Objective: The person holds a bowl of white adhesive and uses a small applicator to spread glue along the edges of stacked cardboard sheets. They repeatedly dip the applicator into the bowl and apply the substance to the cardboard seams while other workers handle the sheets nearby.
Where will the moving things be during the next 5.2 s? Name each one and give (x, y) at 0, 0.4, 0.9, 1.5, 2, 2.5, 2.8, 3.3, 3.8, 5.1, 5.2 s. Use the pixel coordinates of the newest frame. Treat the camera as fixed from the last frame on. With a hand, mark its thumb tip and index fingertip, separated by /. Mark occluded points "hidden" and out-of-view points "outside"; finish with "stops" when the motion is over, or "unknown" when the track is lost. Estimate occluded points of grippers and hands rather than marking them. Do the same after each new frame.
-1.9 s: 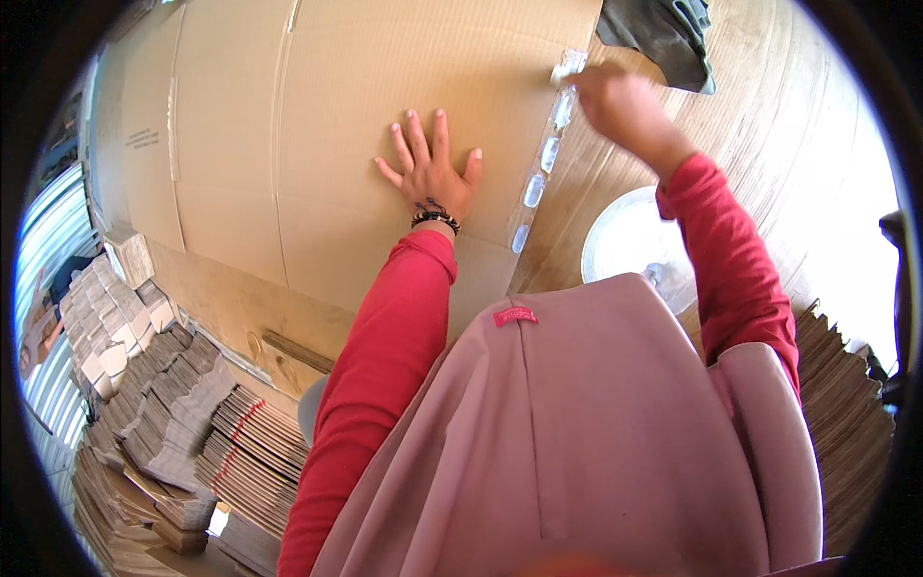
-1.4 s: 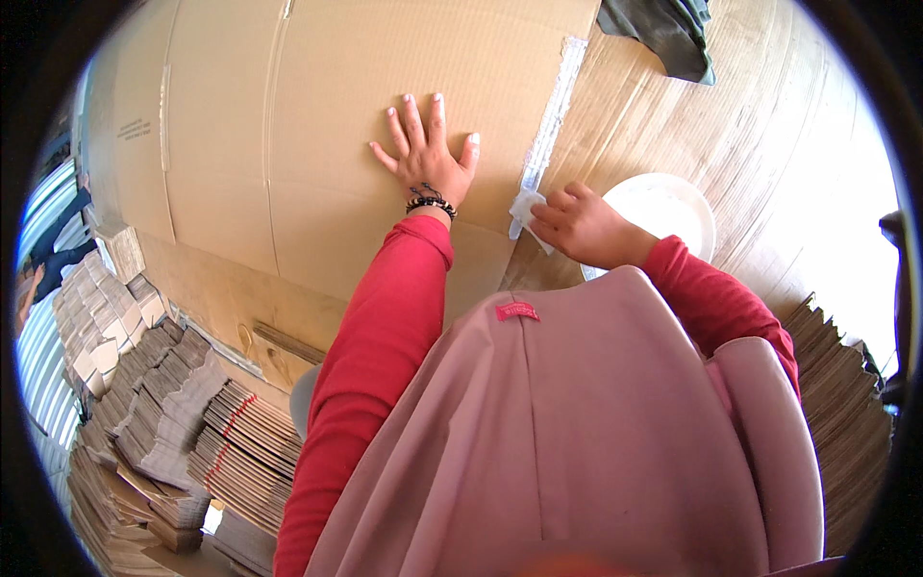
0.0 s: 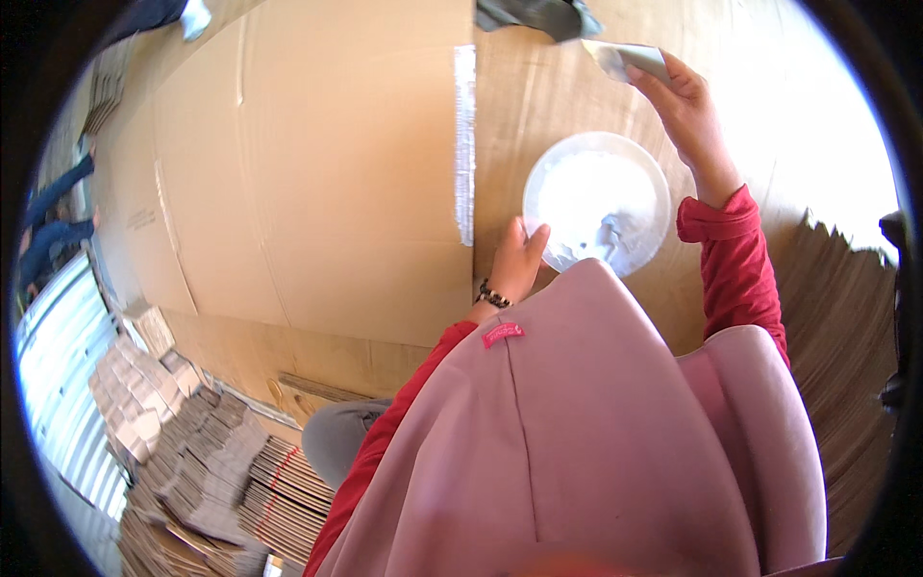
clear plastic bowl of white glue: (597, 205) (763, 282) hidden hidden hidden hidden hidden hidden hidden hidden hidden
small flat glue applicator: (626, 61) (690, 278) (850, 492) hidden hidden hidden hidden hidden hidden hidden hidden
left hand: (544, 226)/(537, 225) (577, 226)/(564, 199) unknown
right hand: (633, 76)/(626, 55) (693, 286)/(689, 264) unknown

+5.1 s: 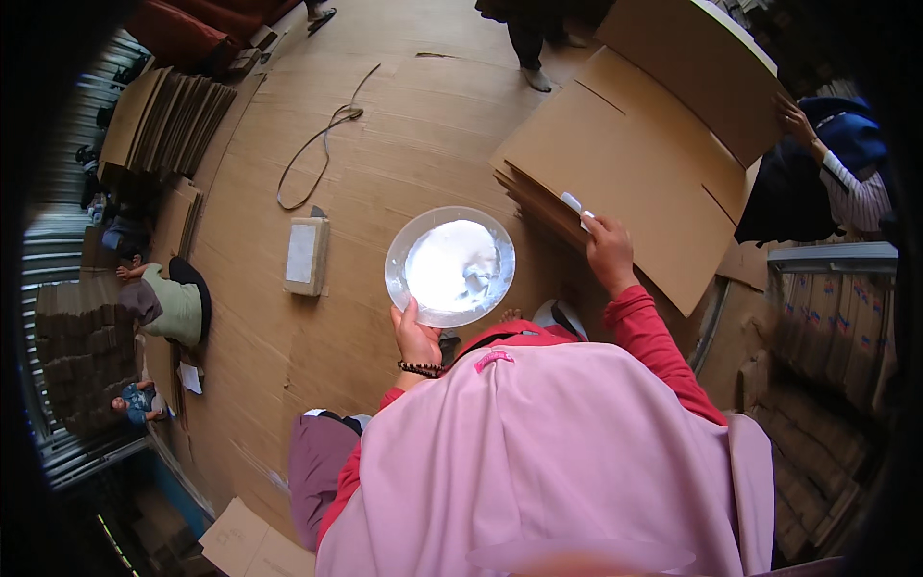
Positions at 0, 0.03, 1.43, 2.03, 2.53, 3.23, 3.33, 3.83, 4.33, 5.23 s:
clear plastic bowl of white glue: (450, 267) (450, 267) (444, 270) (456, 265) (452, 269) (451, 267) (452, 266) (465, 260) stops
small flat glue applicator: (586, 219) (588, 223) (631, 239) (630, 269) (645, 262) (581, 238) (587, 236) (484, 281) (495, 285) (539, 238)
left hand: (410, 300)/(409, 293) (411, 299)/(410, 292) (411, 307)/(409, 299) (414, 298)/(413, 289) (413, 303)/(413, 297) (418, 301)/(414, 294) (419, 301)/(415, 293) (428, 296)/(425, 284) (436, 290)/(433, 280) (433, 283)/(430, 275)
right hand: (591, 235)/(585, 219) (594, 239)/(587, 223) (643, 243)/(638, 243) (640, 280)/(630, 267) (659, 268)/(653, 264) (585, 241)/(579, 232) (588, 241)/(582, 230) (501, 298)/(489, 301) (508, 294)/(499, 290) (544, 247)/(539, 234)

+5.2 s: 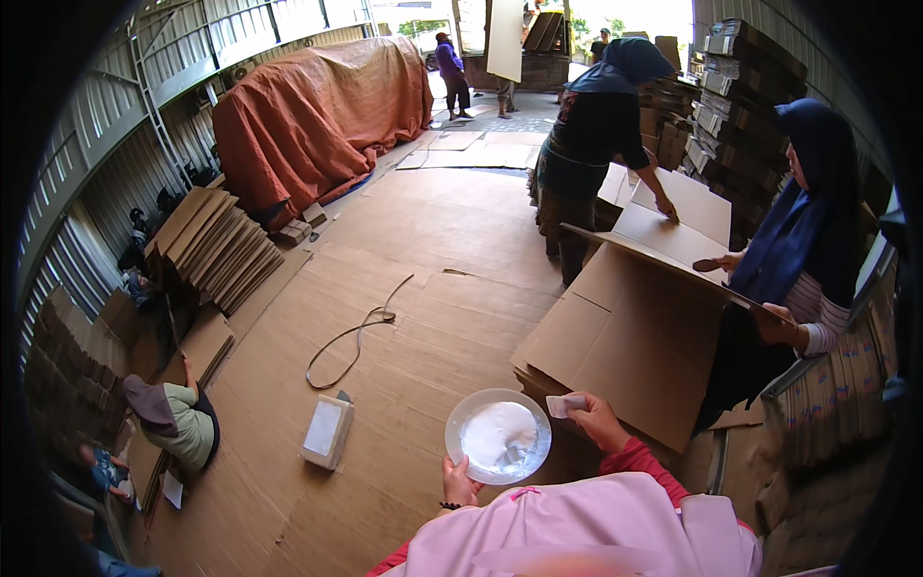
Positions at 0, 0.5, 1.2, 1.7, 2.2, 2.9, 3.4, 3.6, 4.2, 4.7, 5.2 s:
clear plastic bowl of white glue: (498, 436) (488, 435) (484, 441) (481, 443) (485, 446) (476, 450) (486, 444) (487, 443) (488, 441) (494, 436) (494, 431)
small flat glue applicator: (564, 405) (570, 394) (581, 373) (595, 393) (624, 420) (590, 383) (636, 426) (625, 424) (614, 439) (599, 434) (605, 428)
left hand: (464, 455)/(460, 450) (458, 459)/(454, 454) (454, 466)/(448, 460) (452, 466)/(448, 463) (455, 468)/(451, 463) (451, 475)/(446, 472) (456, 465)/(452, 460) (456, 463)/(453, 459) (456, 462)/(452, 458) (463, 459)/(459, 454) (460, 454)/(457, 446)
right hand: (569, 413)/(563, 403) (573, 400)/(568, 389) (585, 382)/(581, 373) (597, 405)/(591, 394) (630, 430)/(624, 418) (601, 380)/(597, 384) (648, 427)/(641, 424) (634, 432)/(628, 427) (617, 442)/(617, 436) (605, 437)/(601, 432) (607, 435)/(607, 431)

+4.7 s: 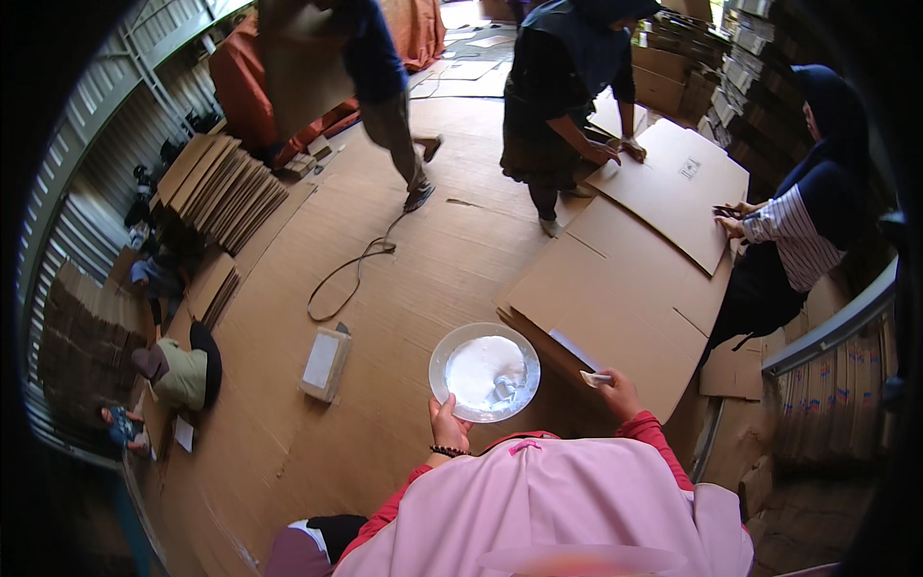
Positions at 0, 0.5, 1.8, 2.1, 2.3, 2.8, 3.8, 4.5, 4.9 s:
small flat glue applicator: (594, 379) (601, 373) (569, 394) (570, 396) (569, 396) (570, 398) (570, 407) stops
left hand: (450, 394)/(447, 389) (448, 389)/(447, 381) (452, 375)/(453, 368) stops
right hand: (600, 384)/(597, 377) (603, 381)/(603, 377) (571, 399)/(572, 393) (573, 401)/(572, 395) (571, 401)/(571, 395) (572, 403)/(572, 397) (571, 413)/(572, 406) stops

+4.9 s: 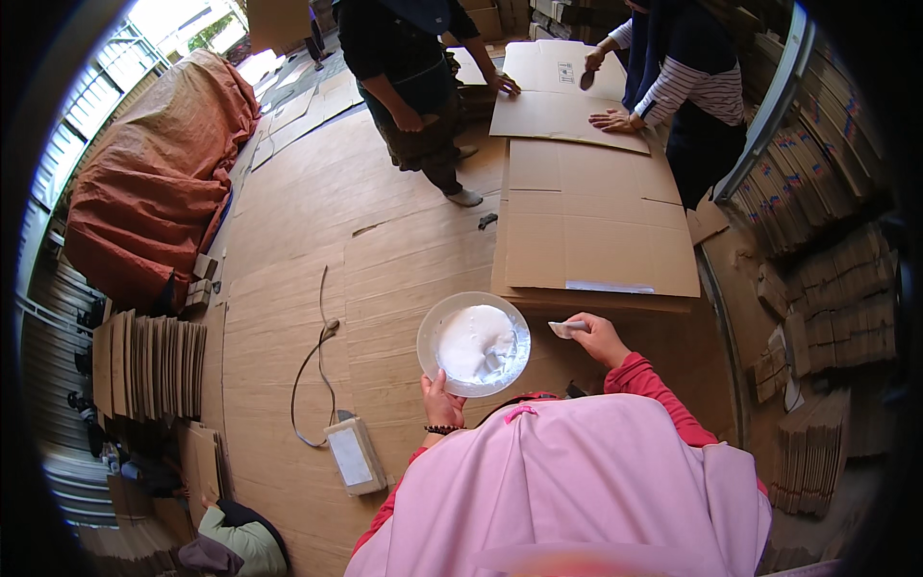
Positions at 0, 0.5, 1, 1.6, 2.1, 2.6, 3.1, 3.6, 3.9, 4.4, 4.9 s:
small flat glue applicator: (565, 329) (565, 329) (564, 331) (564, 333) (566, 334) (605, 362) (602, 364) (601, 362) (599, 359) (595, 346) (535, 294)
left hand: (439, 370)/(436, 364) (440, 371)/(437, 366) (441, 371)/(437, 365) (440, 370)/(437, 365) (439, 371)/(436, 366) (440, 370)/(436, 365) (440, 369)/(437, 364) (440, 371)/(437, 366) (440, 371)/(436, 366) (443, 369)/(438, 361) (456, 371)/(445, 342)
right hand: (571, 331)/(568, 326) (569, 332)/(567, 326) (570, 334)/(567, 329) (569, 335)/(566, 330) (570, 337)/(567, 332) (612, 363)/(607, 359) (610, 366)/(605, 361) (608, 364)/(604, 359) (606, 363)/(602, 357) (603, 351)/(599, 344) (549, 300)/(537, 290)

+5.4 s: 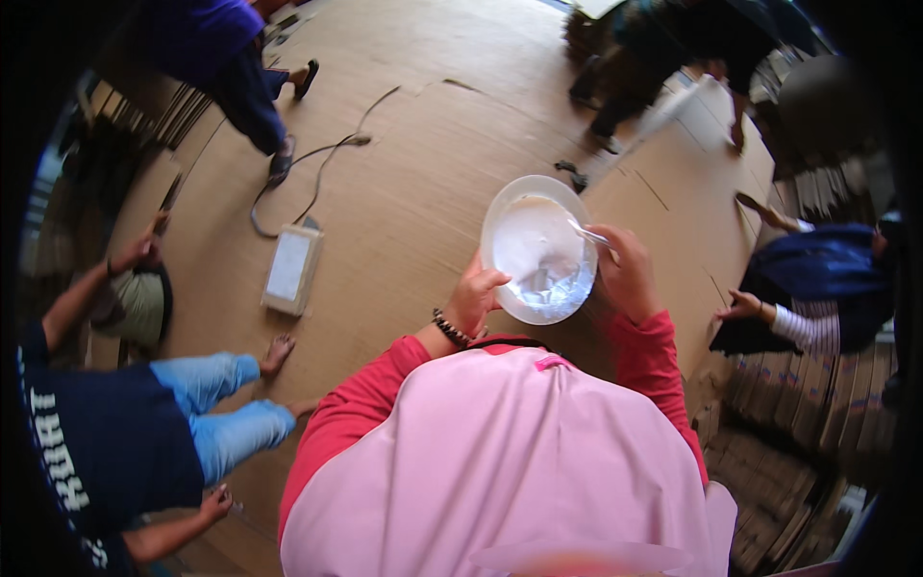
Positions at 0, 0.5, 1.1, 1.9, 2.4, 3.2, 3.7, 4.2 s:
clear plastic bowl of white glue: (538, 250) (531, 244) (530, 241) (527, 237) (527, 237) (548, 179) (461, 221) (454, 280)
small flat glue applicator: (587, 234) (555, 274) (546, 289) (555, 293) (530, 277) (587, 196) (608, 141) (592, 193)
left hand: (505, 273)/(507, 240) (498, 266)/(500, 237) (496, 261)/(499, 237) (494, 258)/(495, 232) (491, 256)/(494, 234) (524, 196)/(514, 183) (430, 251)/(428, 240) (429, 329)/(428, 311)
right hand: (600, 247)/(593, 233) (580, 280)/(569, 274) (555, 290)/(547, 284) (565, 294)/(553, 290) (545, 280)/(536, 277) (601, 207)/(599, 193) (628, 162)/(617, 139) (610, 210)/(600, 196)

